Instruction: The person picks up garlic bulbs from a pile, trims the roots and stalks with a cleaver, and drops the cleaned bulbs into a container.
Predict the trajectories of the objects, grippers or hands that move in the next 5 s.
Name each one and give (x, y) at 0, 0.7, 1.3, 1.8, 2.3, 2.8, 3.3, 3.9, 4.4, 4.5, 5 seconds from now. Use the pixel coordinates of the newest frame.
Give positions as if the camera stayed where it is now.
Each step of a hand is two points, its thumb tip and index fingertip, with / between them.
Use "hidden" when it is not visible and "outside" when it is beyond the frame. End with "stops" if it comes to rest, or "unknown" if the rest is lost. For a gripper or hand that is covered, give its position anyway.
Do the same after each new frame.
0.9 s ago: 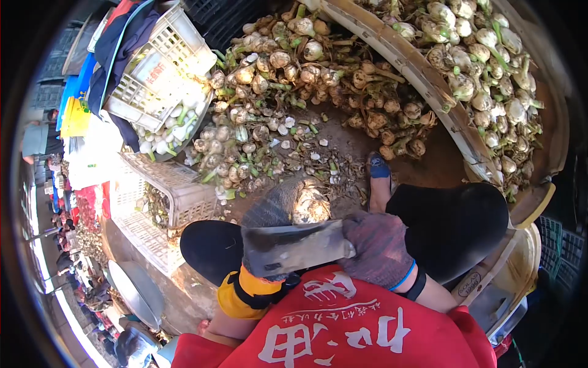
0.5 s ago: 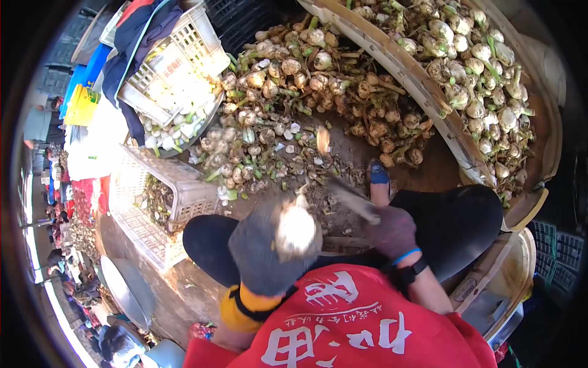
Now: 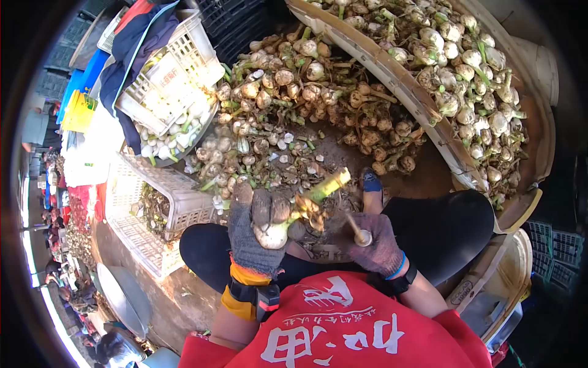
steel cleaver: (356, 228) (370, 198) (356, 189) (331, 220) (344, 202) (348, 204) (372, 198) (366, 186) (364, 188) (358, 193) (284, 268)
garlic bulb with long yellow-green stalk: (274, 232) (317, 50) hidden hidden hidden hidden hidden hidden hidden hidden hidden
purple-tinged garlic bulb: hidden hidden (320, 99) (314, 181) (294, 238) (268, 223) (259, 207) hidden hidden hidden hidden
large white garlic bulb: hidden hidden hidden hidden (318, 134) (318, 134) (318, 134) (317, 138) (294, 150) (293, 166) (292, 220)
left hand: (284, 209)/(287, 214) (274, 89)/(276, 80) (316, 105)/(323, 86) (323, 203)/(312, 168) (316, 236)/(300, 198) (232, 195)/(261, 201) (238, 188)/(254, 192) (321, 156)/(309, 151) (310, 159)/(306, 151) (308, 176)/(302, 157) (304, 236)/(293, 190)
right hand: (336, 245)/(344, 235) (352, 217)/(355, 220) (341, 208)/(349, 217) (345, 224)/(350, 215) (355, 238)/(360, 226) (336, 236)/(340, 229) (353, 231)/(358, 233) (347, 205)/(351, 210) (346, 210)/(352, 215) (347, 214)/(354, 215) (331, 267)/(330, 243)

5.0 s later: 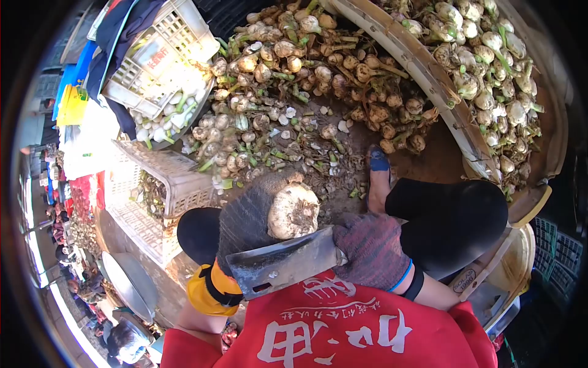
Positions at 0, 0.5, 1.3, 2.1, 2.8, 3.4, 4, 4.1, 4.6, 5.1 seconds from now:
steel cleaver: (285, 262) (272, 291) (357, 218) (393, 168) (374, 163) (289, 241) (343, 206) (364, 210) (351, 209) (384, 145)
large white garlic bulb: (293, 212) (291, 239) (272, 223) (270, 147) hidden hidden hidden hidden hidden hidden
small garlic bulb with green stalk: (328, 132) (328, 132) (328, 132) (328, 132) (324, 133) (308, 193) (273, 210) (274, 215) (261, 225) hidden
left hand: (306, 231)/(294, 180) (274, 252)/(275, 214) (260, 251)/(267, 197) (237, 144)/(257, 140) (326, 151)/(323, 141) (334, 218)/(310, 160) (310, 238)/(292, 205) (304, 230)/(290, 204) (235, 178)/(255, 207) (329, 136)/(334, 127)
right hand: (336, 262)/(335, 235) (330, 289)/(331, 260) (347, 238)/(351, 229) (366, 209)/(369, 210) (351, 188)/(358, 196) (344, 242)/(344, 219) (348, 232)/(353, 223) (349, 234)/(354, 228) (348, 226)/(353, 217) (355, 180)/(356, 180)

